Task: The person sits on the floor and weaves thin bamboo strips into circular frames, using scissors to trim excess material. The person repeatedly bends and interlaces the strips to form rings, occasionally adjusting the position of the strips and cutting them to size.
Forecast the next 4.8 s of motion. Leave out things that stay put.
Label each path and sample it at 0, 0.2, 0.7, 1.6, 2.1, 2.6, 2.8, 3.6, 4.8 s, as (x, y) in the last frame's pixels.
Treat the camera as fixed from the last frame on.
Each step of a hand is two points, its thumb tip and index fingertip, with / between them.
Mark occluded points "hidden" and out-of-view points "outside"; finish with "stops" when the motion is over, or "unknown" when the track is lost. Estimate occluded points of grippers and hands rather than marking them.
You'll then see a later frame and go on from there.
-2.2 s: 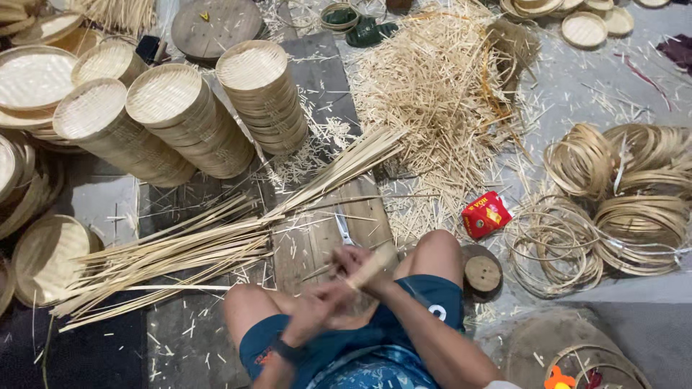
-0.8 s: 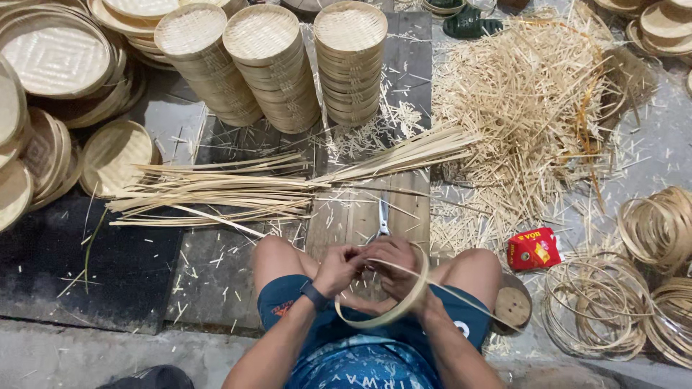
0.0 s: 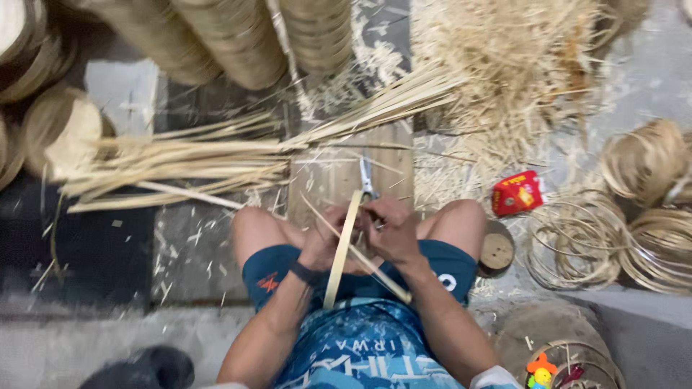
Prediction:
bamboo strip ring: (343, 250) (359, 251) (358, 266) (390, 247) (384, 251) (379, 255) (352, 189) (405, 270) (380, 252)
left hand: (343, 203)/(356, 212) (332, 199)/(360, 213) (358, 217)/(354, 230) (363, 237)/(363, 230) (348, 248)/(352, 240) (350, 244)/(352, 234) (356, 236)/(357, 232) (365, 222)/(372, 222) (350, 190)/(342, 209)
right hand: (364, 213)/(364, 206) (371, 218)/(374, 208) (375, 225)/(376, 218) (370, 239)/(381, 243) (355, 264)/(361, 267) (373, 283)/(375, 284) (379, 266)/(380, 268) (393, 238)/(397, 224) (392, 201)/(390, 198)

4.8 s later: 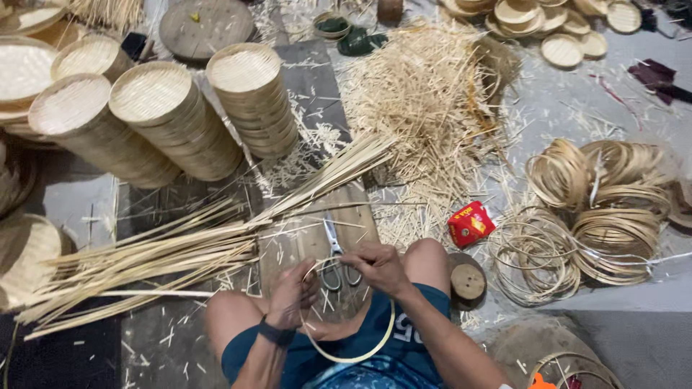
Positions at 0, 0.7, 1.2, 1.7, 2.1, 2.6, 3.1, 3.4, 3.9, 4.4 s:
bamboo strip ring: (347, 310) (312, 134) (288, 15) (288, 15) hidden hidden hidden hidden hidden hidden
flat pale bamboo strip: (154, 293) (154, 293) (175, 263) (229, 262) (300, 280) (317, 335) (302, 347) (295, 345) (308, 339) (309, 280)
left hand: (308, 257)/(304, 277) (228, 258)/(206, 261) (211, 256)/(210, 266) (250, 267)/(248, 265) (184, 282)/(192, 269) (279, 298)/(281, 315) (304, 294)/(303, 309) (319, 306)/(323, 317) (333, 314)/(333, 324) (319, 295)/(326, 302)
right hand: (348, 258)/(345, 256) (359, 187)/(352, 189) (353, 285)/(357, 295) (370, 251)/(370, 245) (438, 243)/(449, 235) (382, 285)/(390, 292) (370, 295)/(369, 282) (362, 320)/(328, 307) (346, 316)/(338, 307) (358, 292)/(351, 281)

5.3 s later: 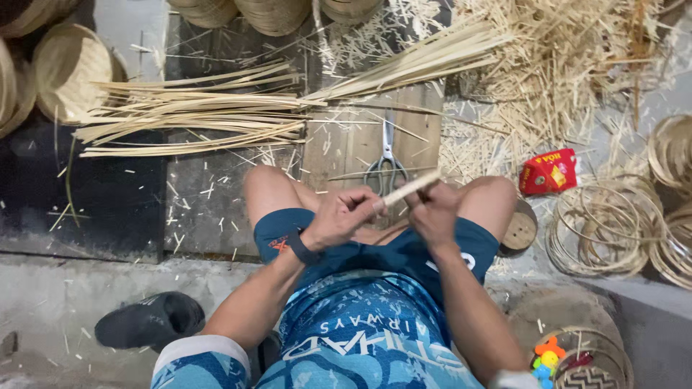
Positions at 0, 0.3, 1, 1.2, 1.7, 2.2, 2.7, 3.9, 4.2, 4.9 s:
flat pale bamboo strip: (409, 189) (397, 182) (437, 246) (431, 201) (392, 167) (370, 158) (440, 213) (446, 190) (434, 221) (344, 148)
thin bamboo binding strip: hidden (362, 178) (413, 225) (397, 194) (339, 222) hidden hidden hidden (434, 226) hidden
left hand: (378, 204)/(384, 210) (380, 202)/(385, 196) (411, 242)/(413, 250) (393, 212)/(400, 210) (364, 182)/(372, 181) (370, 195)/(381, 186) (395, 223)/(400, 228) (397, 182)/(398, 179) (387, 181)/(388, 183) (385, 170)/(388, 171)
right hand: (403, 186)/(400, 187) (421, 191)/(425, 179) (423, 179)/(412, 190) (417, 170)/(398, 181) (392, 215)/(390, 211) (396, 201)/(400, 193) (404, 183)/(401, 187) (415, 195)/(412, 189) (410, 209)/(408, 198) (449, 192)/(438, 191)

